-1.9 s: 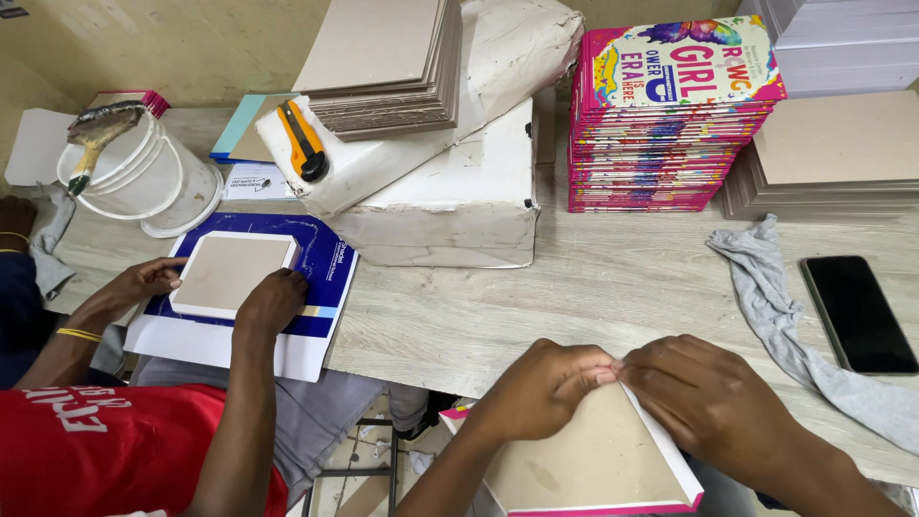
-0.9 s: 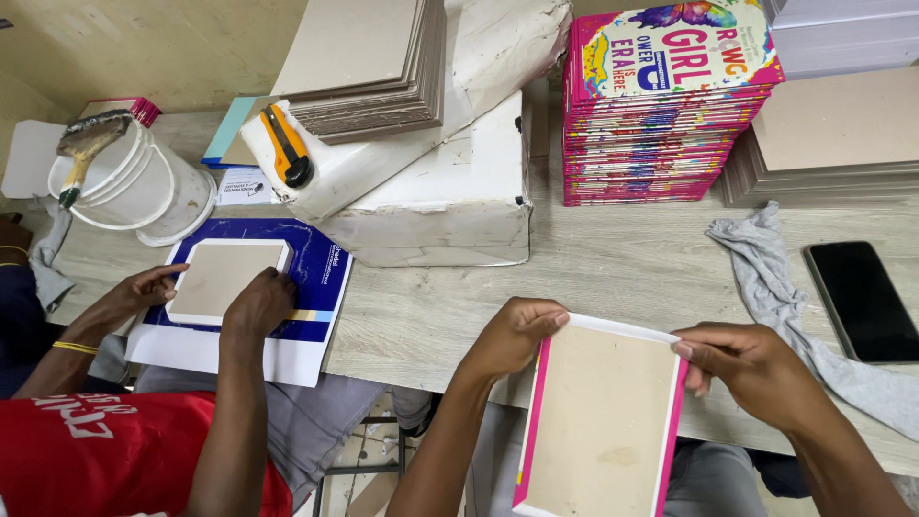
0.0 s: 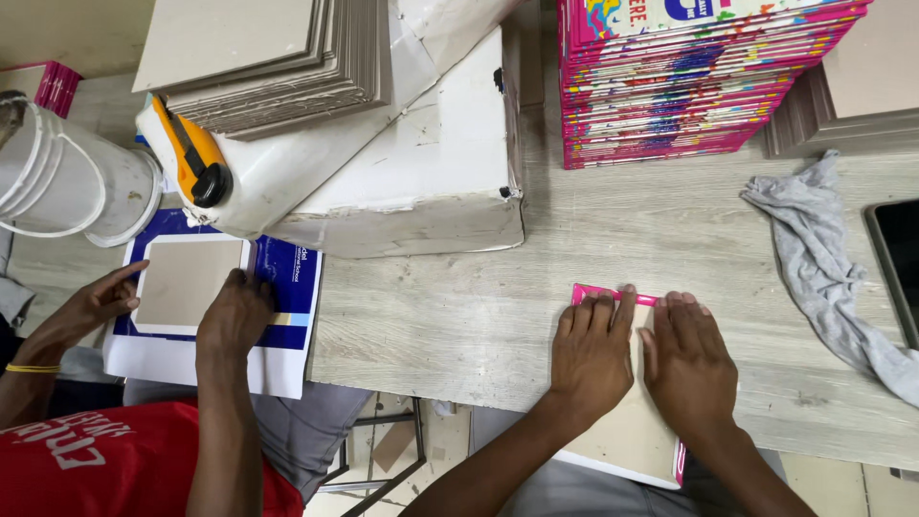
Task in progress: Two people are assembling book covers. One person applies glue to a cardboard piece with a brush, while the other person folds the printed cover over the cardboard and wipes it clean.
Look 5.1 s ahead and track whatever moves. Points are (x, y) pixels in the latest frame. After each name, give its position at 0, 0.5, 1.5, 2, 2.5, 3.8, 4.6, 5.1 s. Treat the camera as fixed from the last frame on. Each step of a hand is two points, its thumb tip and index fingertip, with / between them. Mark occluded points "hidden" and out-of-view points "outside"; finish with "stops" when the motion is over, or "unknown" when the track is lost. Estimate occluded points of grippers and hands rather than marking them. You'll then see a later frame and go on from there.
pink-edged cardboard book cover: (629, 388) (586, 395) (583, 393) (585, 396) (601, 413) outside (612, 480) (605, 497)
grey cloth rag: (821, 284) (821, 284) (667, 254) (744, 323) (790, 302) stops
left hand: (630, 343)/(631, 298) (607, 361)/(639, 333) (596, 368)/(617, 340) (512, 389)/(510, 364) (537, 449)/(533, 433) (619, 444)/(612, 457) (565, 433)/(542, 470) (611, 467)/(606, 462)
right hand: (648, 337)/(663, 312) (777, 382)/(796, 356) (652, 328)/(652, 337) (822, 383)/(842, 358) (522, 435)/(509, 412) (622, 461)/(623, 465) (711, 434)/(707, 378) (632, 463)/(630, 473)

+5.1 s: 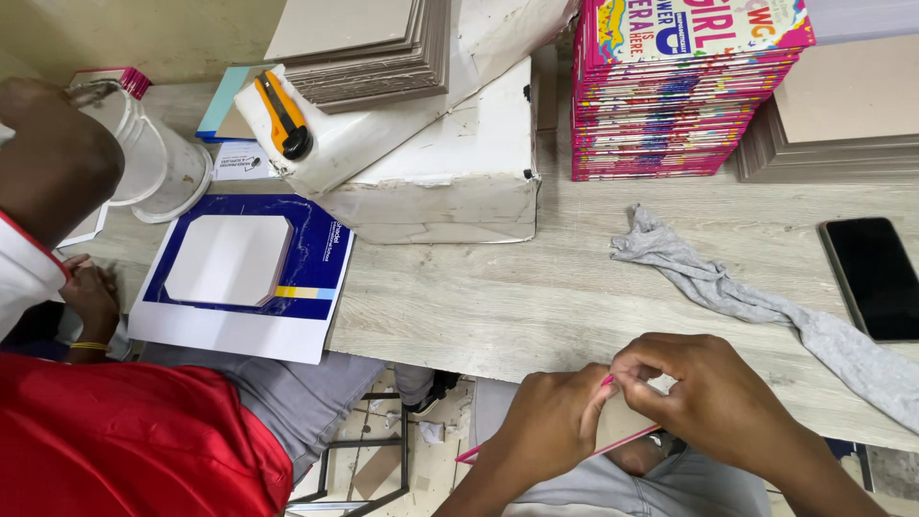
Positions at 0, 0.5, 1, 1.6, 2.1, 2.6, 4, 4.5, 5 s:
pink-edged cardboard book cover: (603, 424) (606, 456) (596, 432) (605, 389) (601, 384) (605, 355) (576, 373) (571, 386) (571, 381)
grey cloth rag: (768, 309) (768, 309) (768, 309) (768, 309) (768, 309) (768, 309) (668, 310) (672, 334) (683, 333)
left hand: (609, 399)/(604, 399) (608, 386)/(591, 411) (556, 349)/(531, 373) (527, 347)/(562, 357) (564, 324)/(538, 345) (597, 305)/(585, 264) (589, 358)/(603, 329) stops
right hand: (627, 390)/(625, 400) (631, 407)/(616, 391) (707, 366)/(674, 369) (689, 365)/(660, 398) (670, 350)/(654, 351) (645, 306)/(651, 285) (653, 341)/(649, 349) (660, 369)/(669, 373) (659, 367)/(676, 368)

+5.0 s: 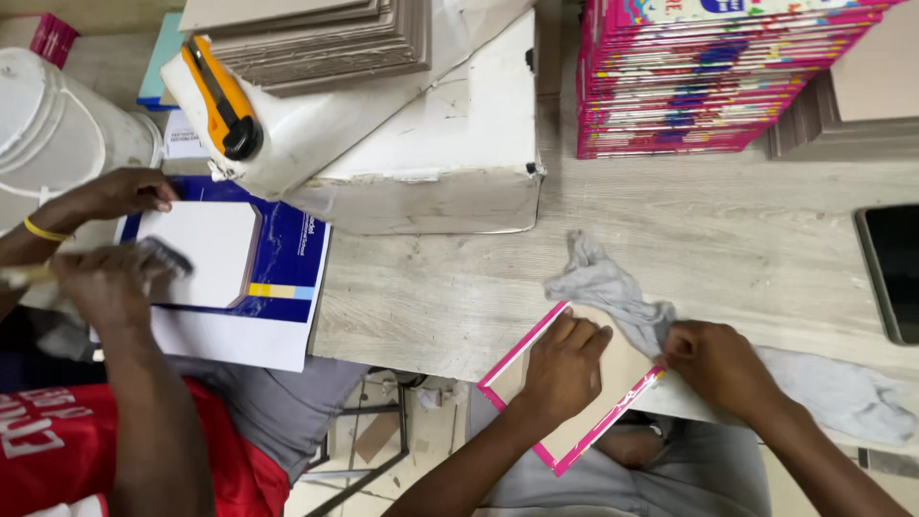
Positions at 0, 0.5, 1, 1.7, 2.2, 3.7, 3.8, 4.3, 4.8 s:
pink-edged cardboard book cover: (572, 388) (575, 381) (599, 385) (638, 399) (643, 402) (605, 404) (593, 420) (601, 372) (677, 233)
grey cloth rag: (696, 345) (805, 300) (873, 290) stops
left hand: (588, 364)/(610, 342) (460, 387)/(466, 388) (501, 397)/(522, 388) (514, 379)/(544, 397) (511, 391)/(566, 382) (558, 442)/(546, 442) (519, 408)/(501, 448) (500, 342)/(526, 353) (610, 288)/(592, 240)
right hand: (664, 369)/(683, 373) (836, 325)/(827, 328) (635, 413)/(615, 455) (588, 465)/(603, 492) (567, 482)/(574, 486) (748, 412)/(699, 381) (718, 412)/(691, 374) (690, 385)/(687, 441) (752, 254)/(759, 250)

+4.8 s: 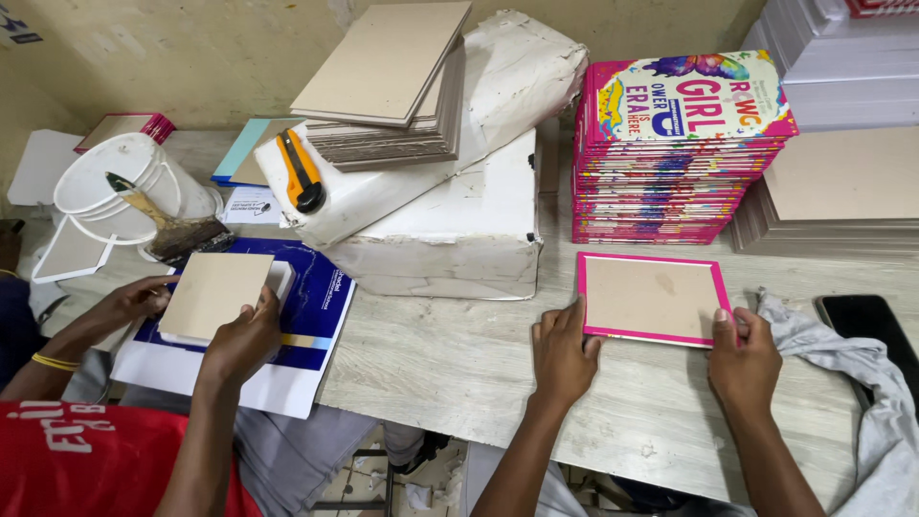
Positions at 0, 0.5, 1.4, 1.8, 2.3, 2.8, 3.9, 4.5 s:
pink-edged cardboard book cover: (653, 300) (644, 288) (646, 294) (639, 293) stops
left hand: (598, 349)/(581, 304) (611, 336)/(576, 298) (581, 252)/(576, 244) (575, 249)/(571, 240) (591, 241)/(574, 236) (597, 276)/(551, 242) (578, 336)/(571, 317) (590, 356)/(573, 329)
right hand: (720, 321)/(729, 320) (664, 340)/(720, 306) (706, 254)/(714, 243) (705, 250)/(707, 249) (701, 249)/(706, 258) (705, 256)/(703, 251) (696, 347)/(703, 319) (655, 361)/(681, 343)

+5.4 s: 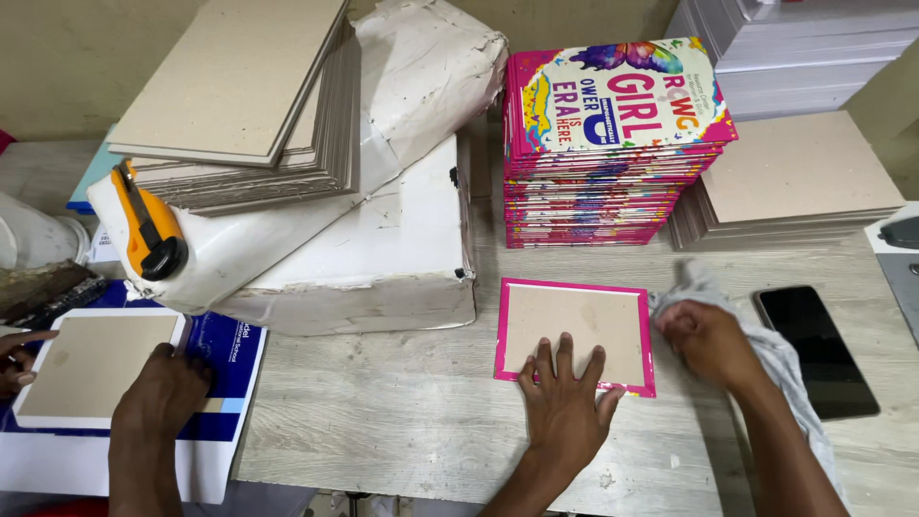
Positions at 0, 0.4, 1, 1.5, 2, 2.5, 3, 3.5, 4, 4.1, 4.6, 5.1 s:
pink-edged cardboard book cover: (574, 335) (575, 332) (569, 328) (549, 330) (567, 336) (573, 347) (580, 306) (585, 306) (577, 302) (576, 303) (575, 305) (565, 321)
grey cloth rag: (761, 359) (745, 397) (657, 351) (618, 351) (610, 330) (720, 315) (745, 333) (770, 341) (782, 361) stops
left hand: (621, 393)/(598, 357) (621, 392)/(600, 356) (618, 406)/(601, 358) (617, 386)/(593, 341) (620, 399)/(593, 352) (624, 393)/(561, 343) (593, 311)/(538, 290) (570, 289)/(519, 256) (552, 349)/(514, 307) (550, 347)/(518, 307) (550, 348)/(524, 311) (585, 398)/(530, 356)
right hand: (677, 330)/(665, 339) (660, 384)/(647, 396) (552, 295)/(535, 295) (503, 348)/(492, 358) (626, 382)/(624, 353) (724, 362)/(740, 344) (790, 388)/(788, 377) (788, 382)/(854, 386) (650, 370)/(656, 334) (644, 370)/(655, 337) (636, 353)/(645, 325) (624, 354)/(637, 335)

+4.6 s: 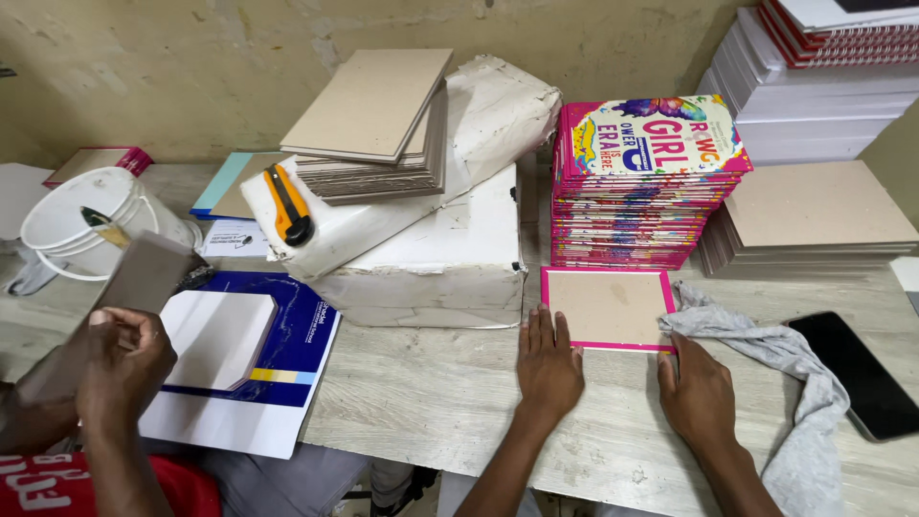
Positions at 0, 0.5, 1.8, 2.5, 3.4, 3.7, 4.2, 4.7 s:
cardboard book cover with white flaps: (115, 323) (115, 323) (404, 416) (538, 453) (578, 423) (579, 437) (581, 444) (580, 446)
left hand: (584, 356)/(560, 321) (615, 401)/(565, 358) (374, 446)/(363, 447) (449, 500)/(464, 462) (542, 378)/(544, 362) (558, 401)/(540, 372) (575, 431)/(555, 391) (573, 431)/(558, 390)
right hand: (665, 363)/(674, 340) (654, 364)/(666, 350) (654, 373)/(682, 348) (605, 444)/(601, 437) (634, 407)/(631, 390) (638, 429)/(631, 398) (600, 393)/(595, 363) (590, 354)/(602, 311)

